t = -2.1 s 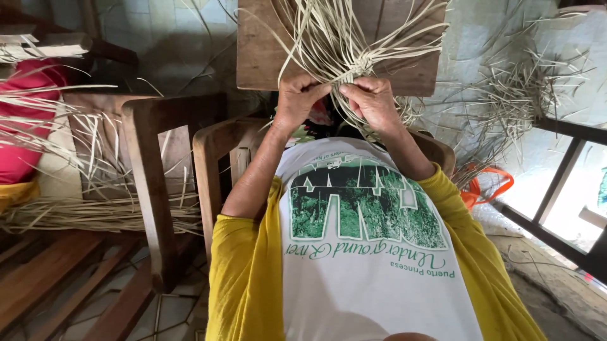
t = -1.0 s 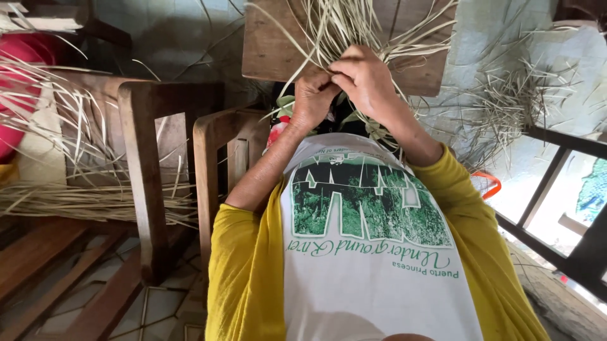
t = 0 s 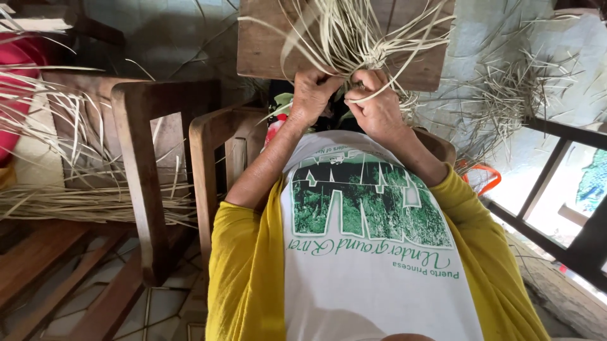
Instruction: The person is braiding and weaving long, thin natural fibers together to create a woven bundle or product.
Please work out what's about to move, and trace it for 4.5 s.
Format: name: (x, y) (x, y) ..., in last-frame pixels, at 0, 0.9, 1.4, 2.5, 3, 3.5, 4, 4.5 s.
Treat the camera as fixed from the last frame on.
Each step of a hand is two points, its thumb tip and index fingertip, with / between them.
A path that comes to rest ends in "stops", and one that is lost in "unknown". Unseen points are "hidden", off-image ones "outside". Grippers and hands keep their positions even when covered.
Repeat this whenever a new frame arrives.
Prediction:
right hand: (344, 99)/(348, 98) (353, 90)/(351, 84) (352, 93)/(351, 89) (343, 66)/(349, 69) (346, 62)/(347, 67) (345, 91)/(347, 91) (357, 83)/(362, 85) (356, 86)/(357, 87)

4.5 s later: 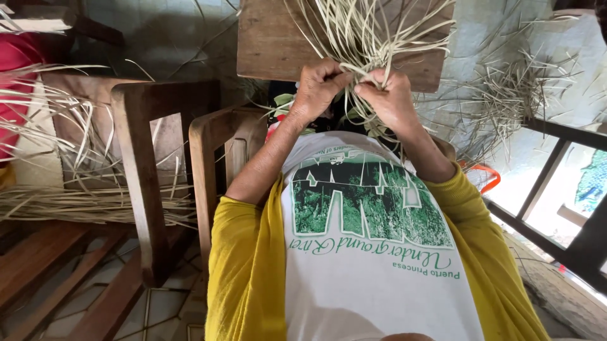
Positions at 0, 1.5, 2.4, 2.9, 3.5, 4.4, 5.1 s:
woven bundle of pale fiber strips: (362, 63) (351, 58) (359, 64) (363, 65) (361, 65) (353, 55) (360, 64)
left hand: (352, 75)/(344, 82) (352, 81)/(351, 77) (350, 76)/(351, 76) (351, 74)/(351, 78) (350, 77)/(345, 79) (356, 80)/(357, 75) (350, 70)/(351, 74)
right hand: (357, 87)/(357, 87) (348, 67)/(352, 74) (361, 84)/(365, 88) (361, 87)/(359, 86) (368, 80)/(358, 71) (355, 66)/(353, 65) (355, 88)/(354, 89)

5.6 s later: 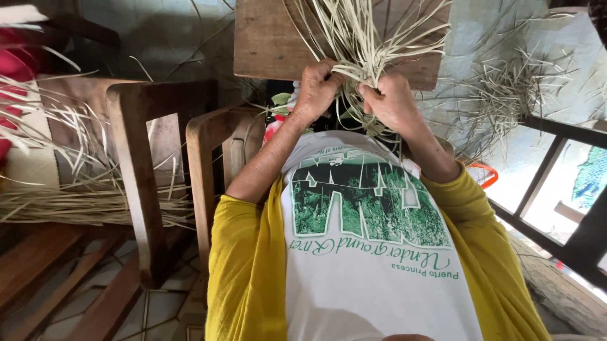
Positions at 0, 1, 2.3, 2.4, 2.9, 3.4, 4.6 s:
left hand: (343, 74)/(346, 77) (352, 75)/(350, 74) (348, 71)/(355, 70) (347, 72)/(355, 73) (348, 74)/(357, 67) (357, 73)/(360, 67) (348, 73)/(356, 70)
right hand: (361, 90)/(363, 100) (366, 84)/(358, 86) (361, 83)/(361, 83) (359, 85)/(358, 83) (363, 79)/(366, 79) (364, 86)/(363, 85) (353, 71)/(354, 68)

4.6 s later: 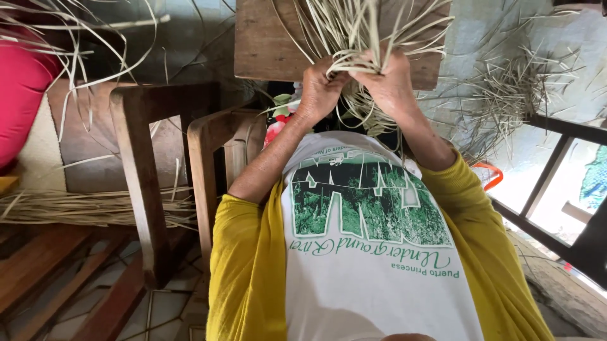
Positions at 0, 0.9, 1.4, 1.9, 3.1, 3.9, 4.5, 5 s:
left hand: (347, 72)/(354, 69) (351, 74)/(355, 68) (344, 78)/(355, 67) (356, 73)/(354, 75) (356, 76)/(360, 72) (357, 76)/(358, 64) (340, 86)/(352, 77) (353, 74)/(357, 78)
right hand: (352, 70)/(353, 67) (360, 78)/(365, 78) (368, 86)/(371, 81) (361, 91)/(364, 84) (371, 77)/(363, 73) (362, 71)/(360, 64) (353, 93)/(357, 89) (365, 84)/(365, 86)

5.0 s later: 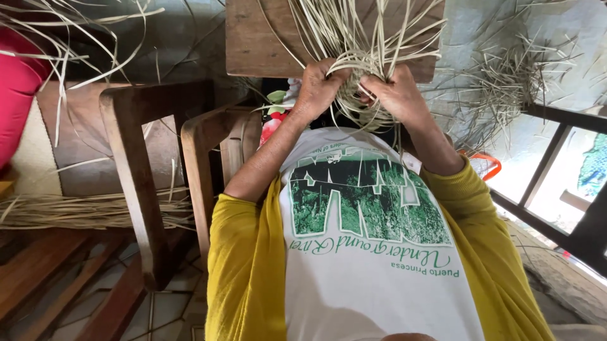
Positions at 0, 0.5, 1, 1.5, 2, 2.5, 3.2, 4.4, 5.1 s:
woven bundle of pale fiber strips: (358, 64) (361, 67) (357, 63) (354, 62) (351, 65) (340, 55) (334, 48) (333, 56) (344, 51)
left hand: (348, 70)/(353, 74) (349, 76)/(353, 74) (353, 77)/(360, 65) (350, 72)/(353, 60) (338, 68)/(346, 66) (322, 55)/(325, 48) (323, 55)/(322, 52) unknown
right hand: (361, 80)/(360, 82) (358, 94)/(358, 95) (364, 74)/(352, 67) (360, 64)/(360, 58) (352, 82)/(354, 81) (376, 79)/(379, 66) (414, 93)/(415, 94) (357, 103)/(374, 110) (338, 89)/(350, 83)

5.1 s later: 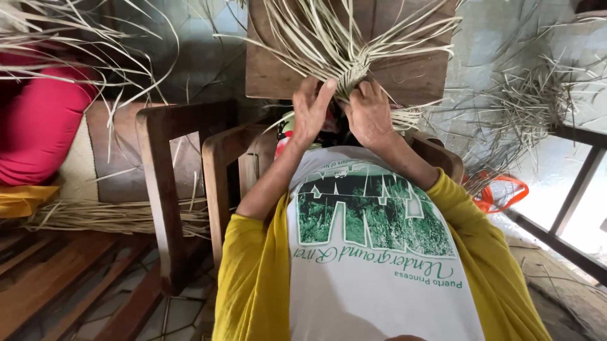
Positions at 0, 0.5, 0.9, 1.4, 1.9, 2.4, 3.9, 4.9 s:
woven bundle of pale fiber strips: (349, 72) (343, 66) (341, 62) (352, 75) stops
left hand: (333, 80)/(328, 73) (347, 71)/(337, 64) (343, 73)/(337, 70) (349, 66)/(350, 67) (327, 83)/(321, 80) (335, 81)/(321, 76) (328, 88)/(329, 94) (331, 90)/(330, 94)
right hand: (346, 107)/(356, 101) (354, 75)/(348, 68) (349, 70)/(343, 66) (287, 139)/(284, 136) (340, 92)/(351, 111) (342, 93)/(352, 108) (345, 94)/(350, 98) (345, 124)/(352, 105)

